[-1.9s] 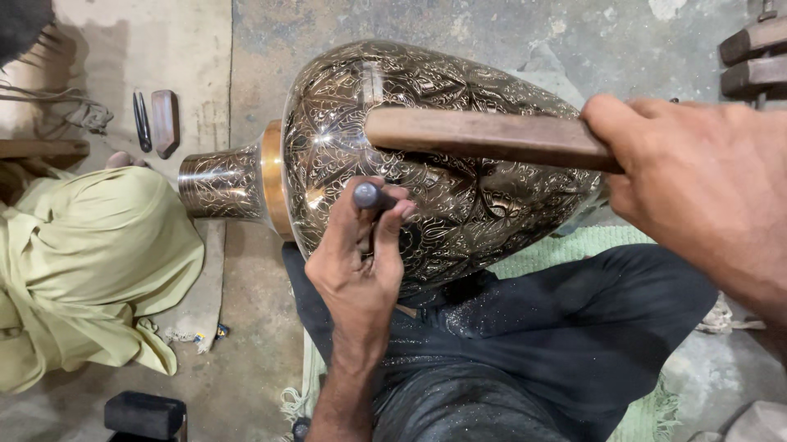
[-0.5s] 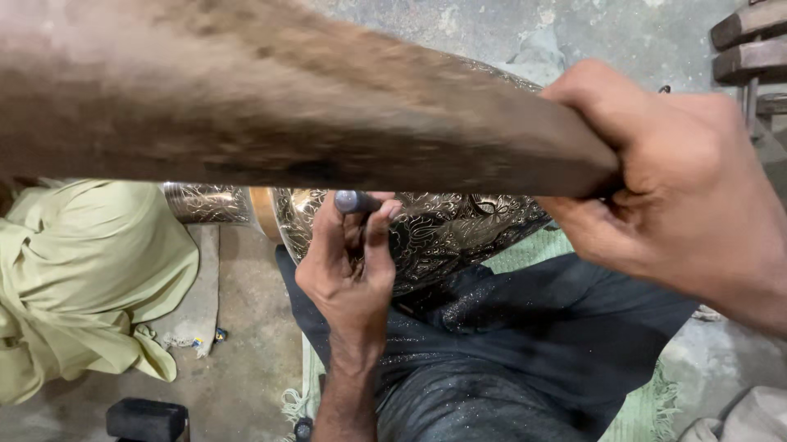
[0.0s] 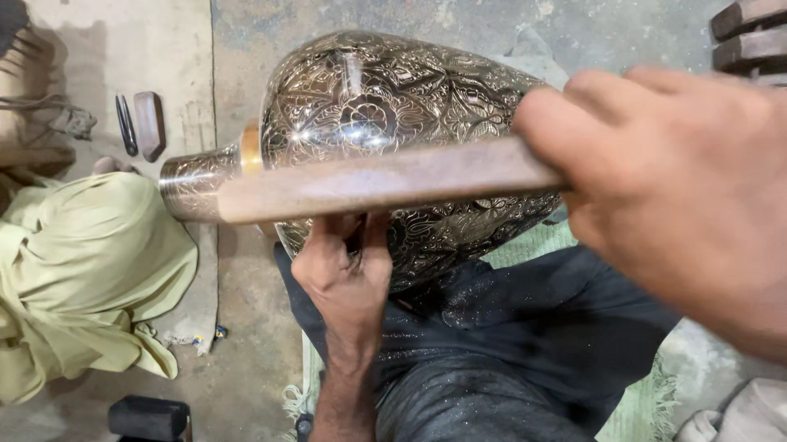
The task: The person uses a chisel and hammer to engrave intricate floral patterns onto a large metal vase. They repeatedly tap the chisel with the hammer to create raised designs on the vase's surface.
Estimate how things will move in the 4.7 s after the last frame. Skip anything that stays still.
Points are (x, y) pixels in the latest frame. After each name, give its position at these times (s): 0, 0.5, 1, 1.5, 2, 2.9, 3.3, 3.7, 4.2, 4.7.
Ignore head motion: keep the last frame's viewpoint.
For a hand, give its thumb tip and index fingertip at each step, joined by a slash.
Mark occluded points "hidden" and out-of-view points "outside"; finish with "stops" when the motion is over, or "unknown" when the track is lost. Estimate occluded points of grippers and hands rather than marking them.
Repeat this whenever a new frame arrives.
wooden mallet stick: (406, 178) (379, 191) (323, 173) (354, 165) (388, 176) (431, 154) (560, 223) (612, 228) (615, 218) (550, 199)
dark metal chisel: (354, 227) (354, 237) (355, 234) (362, 226) (365, 230) (371, 192) (210, 191) (240, 186) (404, 153) (434, 161)
left hand: (376, 211)/(363, 211) (375, 212)/(365, 198) (376, 220)/(368, 190) (384, 209)/(374, 205) (380, 217)/(373, 192) (372, 209)/(370, 190) (254, 199)/(213, 175) (283, 199)/(256, 159) (407, 178)/(406, 124) (419, 189)/(429, 138)
right hand: (571, 169)/(552, 137) (553, 152)/(542, 136) (555, 170)/(542, 130) (556, 167)/(534, 132) (551, 172)/(541, 143) (561, 166)/(542, 152) (535, 402)/(545, 323) (540, 418)/(531, 337) (564, 375)/(537, 316) (571, 270)/(591, 231)

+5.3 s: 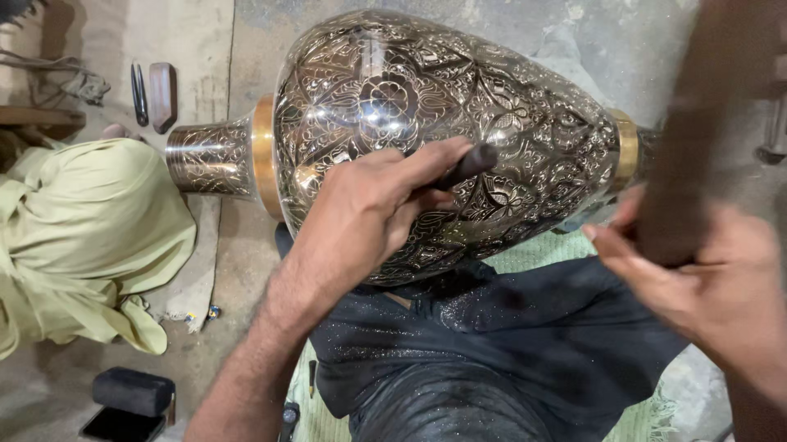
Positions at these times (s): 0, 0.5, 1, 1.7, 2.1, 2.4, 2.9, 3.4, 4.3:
wooden mallet stick: (701, 129) (557, 165) (565, 189) (570, 207) (566, 218) (563, 217) (667, 207) (554, 217) (611, 266)
dark metal chisel: (462, 168) (475, 177) (486, 172) (496, 187) (503, 209) (498, 208) (475, 187) (517, 193) (517, 226)
left hand: (440, 189)/(470, 145) (455, 201)/(478, 157) (468, 183)/(497, 155) (462, 190)/(504, 175) (468, 191)/(510, 193) (462, 190)/(513, 184) (454, 210)/(477, 170) (481, 185)/(532, 176) (487, 212)/(532, 207)
right hand: (604, 236)/(621, 218) (596, 256)/(619, 230) (565, 286)/(582, 253) (557, 286)/(577, 273) (540, 286)/(562, 276) (533, 298)/(553, 283) (574, 281)/(595, 266) (541, 296)/(561, 270) (525, 298)/(546, 294)

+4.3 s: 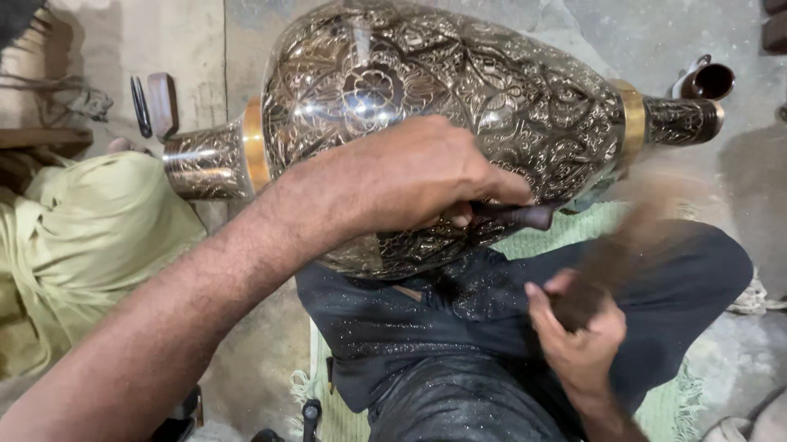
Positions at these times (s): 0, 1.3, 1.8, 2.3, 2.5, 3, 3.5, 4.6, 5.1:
wooden mallet stick: (615, 252) (570, 211) (574, 181) (735, 268) (757, 237) (641, 68) (557, 55) (223, 243) (236, 216)
dark metal chisel: (510, 216) (484, 190) (460, 175) (255, 273) (259, 267) (284, 192) (293, 197) (338, 240) (342, 226)
left hand: (478, 203)/(526, 195) (457, 198)/(498, 173) (446, 194)/(475, 159) (280, 266)/(258, 257) (285, 263)/(265, 256) (313, 194)/(273, 167) (320, 195)/(278, 174) (349, 206)/(325, 198) (352, 207)/(341, 213)
right hand: (525, 288)/(546, 284) (565, 290)/(587, 280) (564, 269)/(585, 241) (620, 285)/(641, 278) (628, 295)/(648, 282) (702, 173)/(721, 120) (724, 59)/(699, 2) (300, 190)/(308, 162) (317, 203)/(292, 151)

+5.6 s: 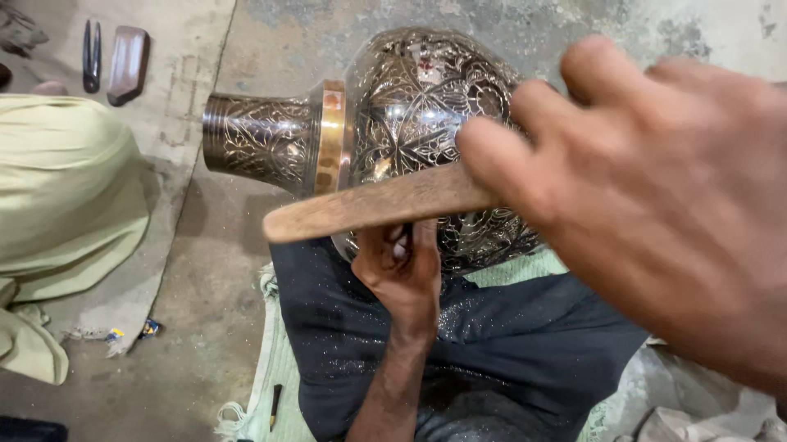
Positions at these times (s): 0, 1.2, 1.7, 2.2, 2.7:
wooden mallet stick: (393, 200) (559, 131) (568, 129) (472, 172) (333, 252)
dark metal chisel: (407, 233) (409, 182) (413, 186) (408, 220) hidden
left hand: (423, 217)/(413, 225) (433, 190)/(406, 153) (434, 197)/(416, 157) (419, 212)/(412, 211) (426, 223)/(418, 219)
right hand: (508, 173)/(516, 143) (676, 166)/(664, 127) (694, 159)/(667, 113) (635, 162)/(604, 119) (572, 188)/(510, 135)

